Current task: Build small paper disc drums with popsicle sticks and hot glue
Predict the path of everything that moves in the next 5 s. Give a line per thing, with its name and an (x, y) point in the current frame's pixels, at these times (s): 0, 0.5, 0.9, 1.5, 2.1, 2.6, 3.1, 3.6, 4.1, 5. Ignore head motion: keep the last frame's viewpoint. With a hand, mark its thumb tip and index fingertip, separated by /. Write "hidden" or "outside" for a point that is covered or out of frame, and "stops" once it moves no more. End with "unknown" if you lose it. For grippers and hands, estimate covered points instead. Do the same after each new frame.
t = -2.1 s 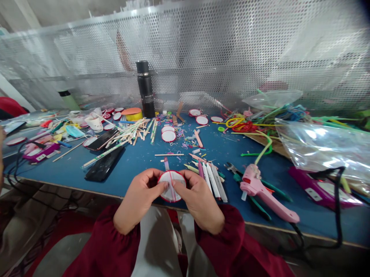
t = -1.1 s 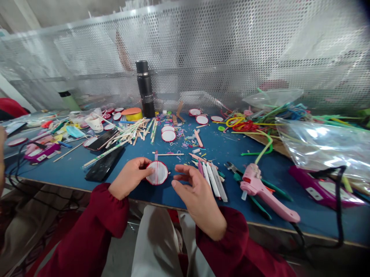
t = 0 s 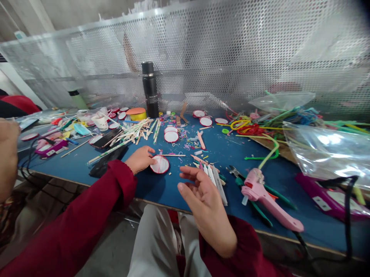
pink hot glue gun: (262, 196) (262, 196) (262, 196) (262, 196) (262, 196) (262, 196) (262, 194) (284, 194) (288, 259) (277, 249)
tiny cream stick piece: (170, 173) (170, 173) (170, 173) (170, 178) (170, 184) (186, 201) (202, 206) (202, 201) (204, 202) (202, 198)
left hand: (156, 163)/(155, 153) (154, 162)/(153, 153) (153, 159)/(150, 151) (153, 175)/(153, 172) (168, 183)/(169, 184) (185, 198)/(183, 200) (199, 202)/(196, 200) (200, 198)/(194, 195) (203, 200)/(196, 197) (202, 196)/(198, 196)
right hand: (181, 182)/(182, 169) (190, 185)/(190, 171) (183, 180)/(182, 171) (174, 170)/(170, 174) (176, 182)/(174, 184) (208, 200)/(204, 199) (269, 203)/(273, 199) (284, 205)/(283, 193) outside/(250, 252) (281, 267)/(251, 260)

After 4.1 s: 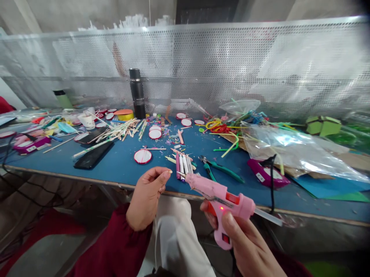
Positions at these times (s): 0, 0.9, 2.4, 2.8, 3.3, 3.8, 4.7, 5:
pink hot glue gun: (223, 202) (216, 195) (211, 173) (212, 170) (213, 172) (216, 172) (189, 183) (155, 185)
tiny cream stick piece: (171, 172) (171, 170) (167, 170) (173, 173) (193, 196) hidden hidden hidden
left hand: (170, 171)/(168, 173) (171, 169)/(170, 172) (165, 169)/(163, 170) (172, 173)/(169, 176) (192, 194)/(192, 198) (219, 205)/(215, 212) (199, 198)/(203, 192) (165, 196)/(168, 181)
right hand: (218, 211)/(204, 207) (215, 203)/(204, 212) (211, 180)/(214, 170) (212, 175)/(217, 168) (195, 197)/(192, 195) (233, 183)/(229, 183) (224, 194)/(219, 194) (207, 187)/(202, 190)

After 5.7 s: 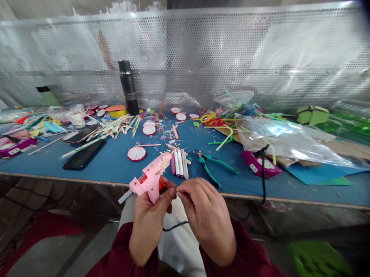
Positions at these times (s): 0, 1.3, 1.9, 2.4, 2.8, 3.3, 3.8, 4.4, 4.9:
pink hot glue gun: (150, 179) (158, 187) stops
tiny cream stick piece: (177, 190) (196, 164) stops
left hand: (175, 186)/(172, 186) (153, 193)/(172, 197) (157, 191)/(174, 199) (157, 191)/(174, 199) (156, 191)/(172, 210) stops
right hand: (180, 190)/(178, 194) (198, 160)/(197, 169) stops

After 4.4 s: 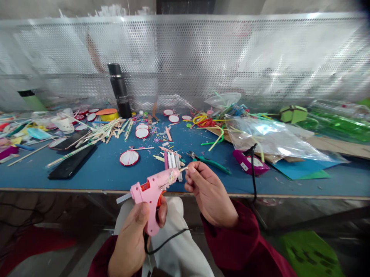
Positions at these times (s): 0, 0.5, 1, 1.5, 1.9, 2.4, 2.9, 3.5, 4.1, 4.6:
white paper disc drum with red rim: (129, 158) (129, 158) (129, 158) (129, 158) (129, 158) (129, 158) (126, 156) (123, 156) (131, 169) (132, 169)
pink hot glue gun: (150, 192) (151, 191) (162, 183) (207, 169) (213, 164) (202, 161) stops
tiny cream stick piece: (187, 168) (188, 167) (209, 159) (258, 132) (260, 140) (210, 159) (149, 152) (136, 153) (148, 150) (148, 150)
left hand: (148, 199)/(165, 215) (149, 197)/(165, 216) (161, 195)/(167, 188) (206, 176)/(201, 171) (214, 170)/(206, 162) (135, 164)/(120, 150) (134, 161)/(124, 146) (136, 165)/(117, 144) (143, 179)/(126, 157) (143, 180)/(127, 158)
right hand: (190, 164)/(190, 172) (191, 164)/(191, 173) (211, 158)/(210, 164) (258, 130)/(259, 137) (261, 140)/(260, 145) (211, 157)/(212, 163) (150, 148)/(153, 157) (138, 148)/(140, 156) (151, 146)/(152, 149) (149, 147)/(150, 150)

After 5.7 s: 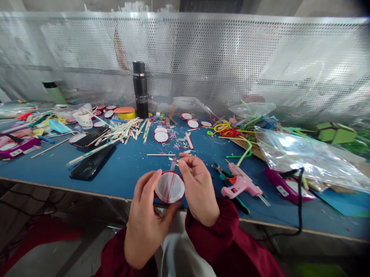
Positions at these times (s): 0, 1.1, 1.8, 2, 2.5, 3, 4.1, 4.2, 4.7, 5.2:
white paper disc drum with red rim: (170, 188) (171, 188) (171, 188) (170, 187) (166, 182) (165, 181) (166, 185) (167, 185) (168, 188) (174, 193)
left hand: (174, 197)/(161, 171) (174, 197)/(164, 172) (173, 197)/(163, 171) (172, 196)/(162, 171) (171, 191)/(159, 167) (169, 190)/(156, 166) (172, 192)/(156, 168) (172, 192)/(157, 168) (173, 195)/(158, 171) (160, 197)/(155, 177)
right hand: (181, 159)/(179, 161) (182, 159)/(179, 163) (183, 158)/(179, 163) (184, 158)/(180, 162) (185, 161)/(179, 162) (179, 171)/(171, 169) (172, 178)/(171, 175) (171, 179)/(170, 175) (168, 182)/(170, 176) (173, 185)/(176, 179)

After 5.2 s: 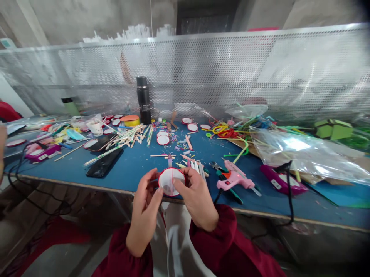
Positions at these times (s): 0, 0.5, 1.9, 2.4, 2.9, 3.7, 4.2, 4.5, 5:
white paper disc drum with red rim: (172, 182) (170, 192) (166, 179) (166, 179) (165, 178) (173, 209) (175, 209) stops
left hand: (161, 186)/(157, 171) (167, 191)/(167, 189) (168, 180)/(165, 175) (168, 179)/(164, 176) (167, 178)/(164, 174) (174, 208)/(166, 203) stops
right hand: (172, 177)/(175, 174) (172, 188)/(175, 183) (170, 178)/(174, 174) (169, 177)/(173, 172) (168, 176)/(173, 173) (183, 178)/(180, 182) (181, 180)/(181, 183) (181, 179)/(181, 183) (184, 179)/(183, 183)

